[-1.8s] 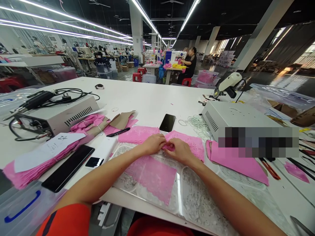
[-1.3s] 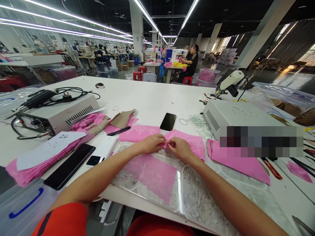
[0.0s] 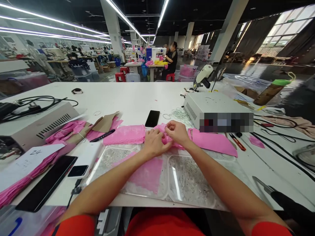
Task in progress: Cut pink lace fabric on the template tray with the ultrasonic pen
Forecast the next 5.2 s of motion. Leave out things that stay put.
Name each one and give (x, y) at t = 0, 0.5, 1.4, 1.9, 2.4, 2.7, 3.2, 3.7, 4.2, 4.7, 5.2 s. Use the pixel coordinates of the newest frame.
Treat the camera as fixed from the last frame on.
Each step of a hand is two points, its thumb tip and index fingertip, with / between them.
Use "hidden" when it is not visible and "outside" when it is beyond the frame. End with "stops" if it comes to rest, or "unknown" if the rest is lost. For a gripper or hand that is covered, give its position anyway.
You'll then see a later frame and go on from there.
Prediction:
pink lace piece: (170, 133) (210, 142) (209, 175) (209, 175) (209, 175) hidden hidden hidden hidden hidden hidden
pink mesh fabric piece: (213, 141) (213, 141) (211, 139) (210, 139) (214, 145) (211, 175) (210, 175) (213, 173) (213, 173) (203, 171) (187, 174)
left hand: (172, 141)/(164, 140) (186, 148)/(187, 149) (199, 143)/(197, 138) (201, 141)/(199, 137) (195, 152)/(193, 155) (189, 180)/(189, 185) (190, 183)/(189, 188) (190, 182)/(190, 186) (193, 183)/(191, 184) (190, 176)/(190, 181) (178, 154)/(180, 168)
right hand: (166, 128)/(166, 130) (230, 147)/(229, 152) (227, 148)/(226, 148) (219, 146)/(217, 147) (225, 157)/(222, 158) (237, 188)/(228, 188) (237, 193)/(227, 188) (206, 190)/(202, 189) (202, 185)/(200, 190) (220, 179)/(213, 177) (190, 158)/(181, 158)

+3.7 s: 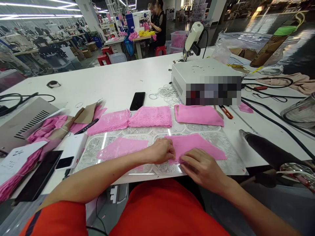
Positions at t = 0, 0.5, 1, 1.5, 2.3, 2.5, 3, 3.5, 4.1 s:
pink mesh fabric piece: (193, 146) (193, 145) (185, 144) (167, 150) (135, 151) (135, 149) (129, 155) (128, 154) (120, 145)
left hand: (172, 156)/(172, 160) (175, 157)/(173, 158) (171, 151)/(171, 156) (156, 134)/(160, 146) (128, 147)/(123, 151) (123, 146)/(120, 149) (108, 152)/(113, 151) (103, 153)/(110, 152) (154, 155)/(163, 152)
right hand: (184, 161)/(181, 161) (181, 158)/(180, 162) (200, 149)/(194, 149) (168, 136)/(160, 137) (154, 161)/(151, 162) (149, 157)/(149, 161) (141, 163)/(140, 167) (143, 155)/(139, 153) (198, 143)/(192, 140)

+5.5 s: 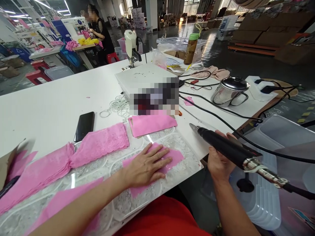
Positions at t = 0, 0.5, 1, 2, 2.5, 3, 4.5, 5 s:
black ultrasonic pen: (227, 148) (240, 142) (265, 157) (255, 157) (255, 163) hidden (143, 226) (143, 229)
left hand: (165, 178)/(172, 159) (165, 177)/(171, 157) (165, 177)/(172, 158) (166, 177)/(172, 158) (160, 177)/(167, 159) (129, 188)/(143, 180) stops
right hand: (208, 145)/(225, 134) (219, 137)/(232, 129) (253, 152)/(248, 142) (232, 150)/(231, 146) (248, 159)/(242, 147) unknown

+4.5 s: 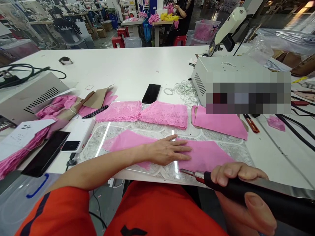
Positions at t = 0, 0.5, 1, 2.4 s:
black ultrasonic pen: (261, 197) (261, 199) (221, 182) (186, 177)
left hand: (175, 158)/(188, 160) (175, 158)/(188, 160) (142, 161)/(152, 157) (140, 175)/(152, 159)
right hand: (250, 191)/(243, 177) (245, 190)/(242, 182) (227, 187)/(223, 172) (180, 176)/(179, 164)

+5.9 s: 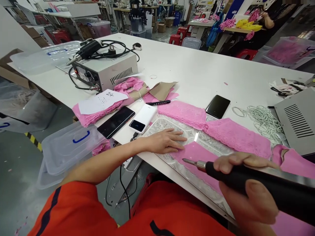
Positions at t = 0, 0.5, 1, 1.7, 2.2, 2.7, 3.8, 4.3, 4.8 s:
black ultrasonic pen: (263, 187) (240, 174) (234, 169) (247, 169) (242, 161) (300, 160) (286, 150) (277, 152) (275, 152)
left hand: (178, 152)/(184, 151) (178, 151)/(183, 150) (177, 152)/(183, 150) (173, 145)/(177, 147) (166, 160)/(174, 160) (169, 159)/(178, 158) (180, 159)/(187, 156) (173, 160)/(182, 156) (170, 163)/(179, 157)
right hand: (252, 181)/(249, 165) (217, 163)/(219, 152) (212, 159)/(215, 150) (223, 156)/(226, 149) (214, 150)/(218, 145) (258, 145)/(264, 140) (246, 136)/(251, 136) (242, 139)/(246, 137) (238, 139)/(242, 138)

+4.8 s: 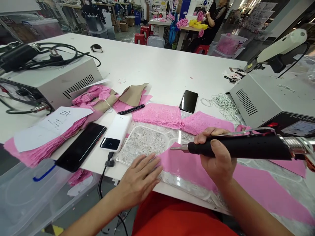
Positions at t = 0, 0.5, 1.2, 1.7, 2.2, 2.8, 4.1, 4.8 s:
black ultrasonic pen: (241, 147) (233, 149) (230, 148) (285, 155) (271, 153) (308, 160) outside outside
left hand: (156, 178)/(163, 168) (154, 181)/(160, 171) (151, 178)/(160, 170) (173, 165)/(181, 156) (172, 165)/(179, 157) (172, 165)/(180, 158) (174, 164)/(183, 157) (189, 173)/(202, 169)
right hand: (210, 140)/(213, 137) (203, 142)/(207, 140) (205, 142)/(206, 138) (249, 142)/(252, 140) (238, 141)/(241, 140) (262, 145)/(266, 144) (297, 153)/(296, 152) outside

